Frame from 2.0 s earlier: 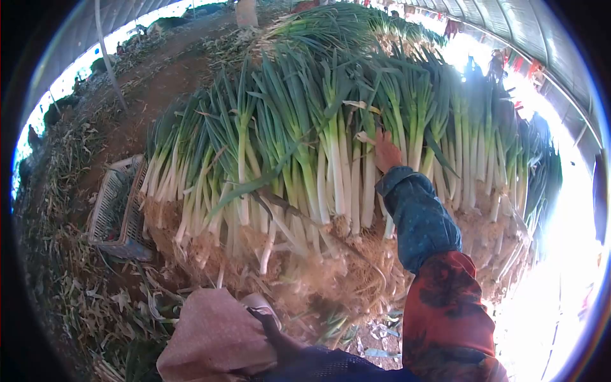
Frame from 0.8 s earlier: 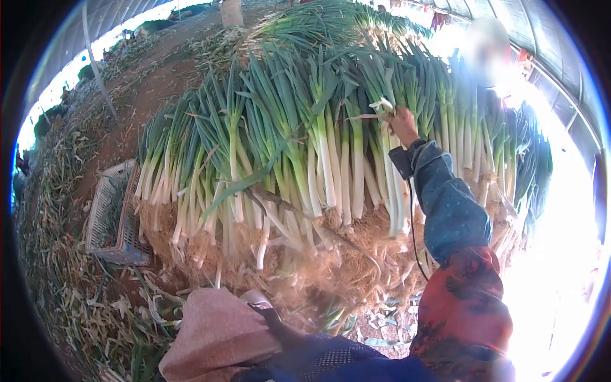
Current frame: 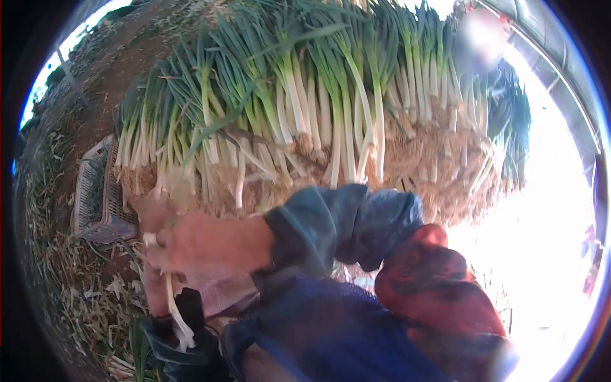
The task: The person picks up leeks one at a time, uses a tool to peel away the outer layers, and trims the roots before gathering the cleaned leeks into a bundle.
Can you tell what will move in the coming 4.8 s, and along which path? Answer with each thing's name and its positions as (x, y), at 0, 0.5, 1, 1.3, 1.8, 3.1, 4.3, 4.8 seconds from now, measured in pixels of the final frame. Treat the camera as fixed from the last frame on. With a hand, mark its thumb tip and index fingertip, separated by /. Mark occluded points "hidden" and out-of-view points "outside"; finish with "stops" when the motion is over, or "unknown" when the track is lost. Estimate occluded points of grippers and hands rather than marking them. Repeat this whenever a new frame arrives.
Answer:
pale leek peel scrap: (169, 282) (79, 326) (99, 334) (62, 295) hidden hidden hidden hidden
cloth-wrapped air peeling gun: (243, 137) (243, 137) (243, 137) (243, 137) (234, 135) (170, 374) (131, 356) (124, 357)
left hand: (164, 265)/(152, 245) (104, 310)/(99, 304) (123, 325)/(118, 320) (88, 313)/(78, 307) (168, 364)/(155, 359) outside outside/(136, 379) (132, 374)/(143, 381)
right hand: (190, 256)/(162, 246) (327, 216)/(356, 197) (332, 196)/(337, 202) (324, 209)/(332, 189) (259, 139)/(259, 130) (195, 375)/(176, 366) (141, 374)/(140, 368) (131, 369)/(132, 365)

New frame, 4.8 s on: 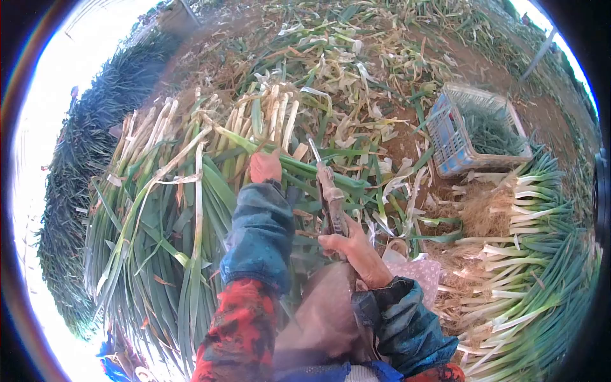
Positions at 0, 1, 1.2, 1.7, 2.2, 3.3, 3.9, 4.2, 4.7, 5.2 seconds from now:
cloth-wrapped air peeling gun: (328, 189) (266, 288) (244, 312) (229, 276) (225, 263) (220, 302) (240, 321) (236, 291) (214, 264) (259, 278)
long green leek: (250, 146) (218, 236) (220, 241) (221, 265) (224, 280) (303, 231) stops
long green leek: (199, 234) (199, 234) (199, 234) (199, 234) (199, 234) (193, 247) (224, 238) (229, 262) (222, 295) (286, 252)
left hand: (281, 151)/(267, 161) (226, 280)/(211, 257) (228, 284)/(213, 266) (228, 317)/(211, 293) (228, 331)/(213, 302) (189, 275)/(185, 269) (226, 260)/(215, 250) (230, 283)/(225, 272) (229, 327)/(217, 304) (272, 281)/(273, 266)
right hand: (322, 239)/(323, 225) (277, 336)/(283, 302) (260, 357)/(269, 324) (239, 317)/(250, 291) (235, 302)/(244, 281) (237, 343)/(244, 311) (260, 362)/(268, 329) (251, 334)/(261, 301) (230, 297)/(234, 273) (276, 322)/(283, 292)

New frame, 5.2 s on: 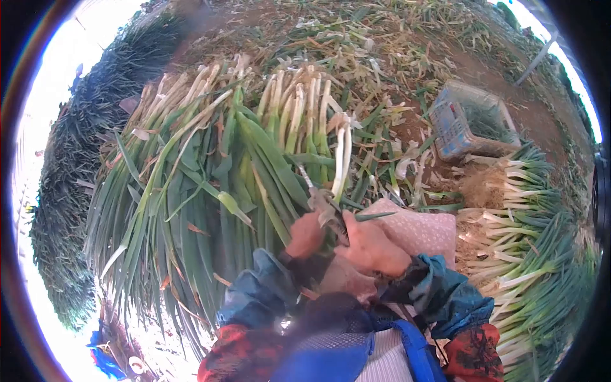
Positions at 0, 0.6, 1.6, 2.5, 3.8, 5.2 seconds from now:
cloth-wrapped air peeling gun: (323, 204) (298, 186) (300, 201) (295, 180) (335, 167) (301, 205)
long green leek: (334, 194) (365, 192) stops
long green leek: (186, 129) (176, 151) (276, 185) (271, 213) (357, 210) (357, 210)
long green leek: hidden hidden hidden hidden (241, 112) (278, 169)
left hand: (319, 222)/(321, 207) (175, 171)/(168, 161) (279, 206)/(268, 200) (274, 240)/(277, 239) (256, 132)/(249, 128) (274, 199)/(284, 190)
right hand: (341, 245)/(348, 214) (309, 229)/(319, 202) (310, 238)/(320, 210) (305, 213)/(316, 193) (340, 206)/(353, 186) (315, 241)/(324, 225)

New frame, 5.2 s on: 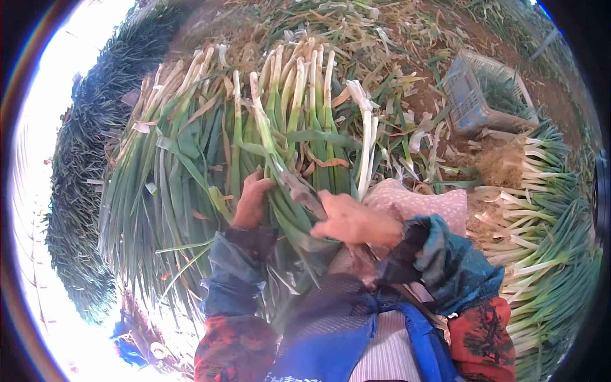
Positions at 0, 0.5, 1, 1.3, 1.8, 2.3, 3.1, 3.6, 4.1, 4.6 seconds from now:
cloth-wrapped air peeling gun: (300, 189) (304, 172) (317, 166) (307, 188) (304, 181) (301, 151) (339, 152) (286, 210) (283, 216) (277, 179)
long green leek: (270, 153) (276, 134) (248, 5) (287, 157) (289, 193) (289, 215) (303, 191) stops
long green leek: (237, 134) (237, 134) (237, 134) (237, 134) (237, 134) (237, 134) (237, 134) (250, 152) (251, 194) (253, 207)
left hand: (272, 183)/(284, 173) (266, 169)/(277, 166) (223, 38)/(223, 27) (263, 203)/(257, 171) (277, 248)/(267, 214) (285, 271)/(275, 238) (246, 150)/(239, 144) (249, 178)/(253, 178) (251, 202)/(261, 206) (256, 222)/(269, 219)
right hand: (315, 229)/(326, 209) (311, 207)/(323, 191) (326, 211)/(340, 182) (321, 229)/(330, 204) (320, 216)/(329, 193) (311, 183)/(323, 161) (342, 187)/(355, 168) (310, 252)/(316, 216) (306, 255)/(314, 226) (292, 218)/(302, 193)

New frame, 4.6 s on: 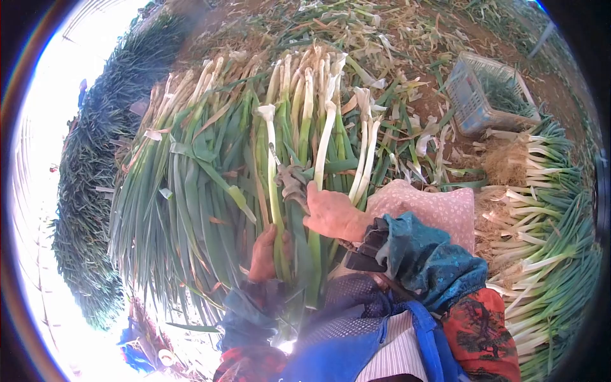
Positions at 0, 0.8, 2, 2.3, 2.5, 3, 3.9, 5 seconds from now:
cloth-wrapped air peeling gun: (293, 182) (307, 197) (309, 165) (307, 189) (310, 204) (306, 223) (281, 172) (336, 163)
long green leek: (275, 205) (316, 206) (357, 174) stops
long green leek: hidden (282, 122) (270, 126) (279, 152) (281, 167) (274, 197) (275, 231) (319, 222)
left hand: (272, 225)/(285, 222) (315, 228)/(323, 227) (273, 153)/(263, 149) (286, 186)/(273, 181) (287, 199)/(274, 194) (282, 230)/(275, 220) (287, 290)/(288, 276) (320, 270)/(309, 260)
right hand: (309, 219)/(317, 195) (331, 226)/(339, 205) (321, 207)/(332, 182) (320, 229)/(327, 196) (328, 246)/(333, 213) (328, 263)/(334, 226) (296, 197)/(303, 184) (352, 191)/(359, 175)

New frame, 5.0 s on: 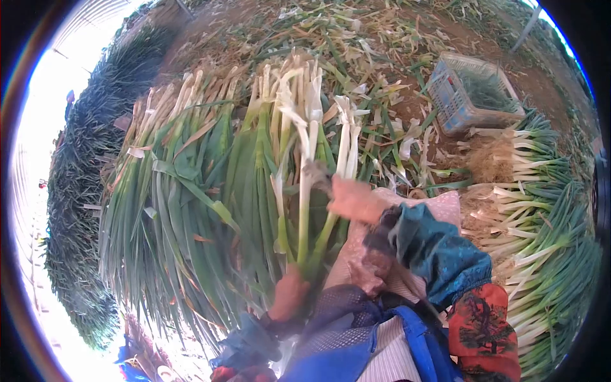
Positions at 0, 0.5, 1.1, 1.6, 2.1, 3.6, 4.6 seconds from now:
cloth-wrapped air peeling gun: (317, 175) (283, 155) (298, 185) (297, 218) (288, 168) hidden hidden
long green leek: (351, 172) (351, 172) (351, 172) (351, 172) (351, 172) (351, 172) (370, 166)
long green leek: hidden hidden hidden hidden hidden (337, 197) (338, 179)
long green leek: (306, 175) (306, 175) (306, 175) (306, 175) (306, 175) (313, 199) (313, 172)
long green leek: (331, 220) (331, 220) (331, 220) (331, 220) (331, 220) (331, 220) (358, 175)
long green leek: (304, 234) (296, 222) (296, 222) (296, 222) (296, 222) (296, 196) (289, 167)
long green leek: (262, 138) (258, 146) (258, 144) (269, 200) (275, 233) hidden hidden
left hand: (308, 282)/(296, 273) (256, 163)/(251, 161) (259, 171)/(250, 165) (275, 235)/(260, 210) (282, 267)/(268, 237) (304, 202)/(291, 193) (304, 175)/(301, 164)
right hand: (334, 202)/(341, 185) (288, 182)/(302, 169) (311, 225)/(322, 200) (320, 248)/(329, 226) (300, 195)/(308, 181) (371, 161)/(377, 160) (343, 163)/(330, 153)

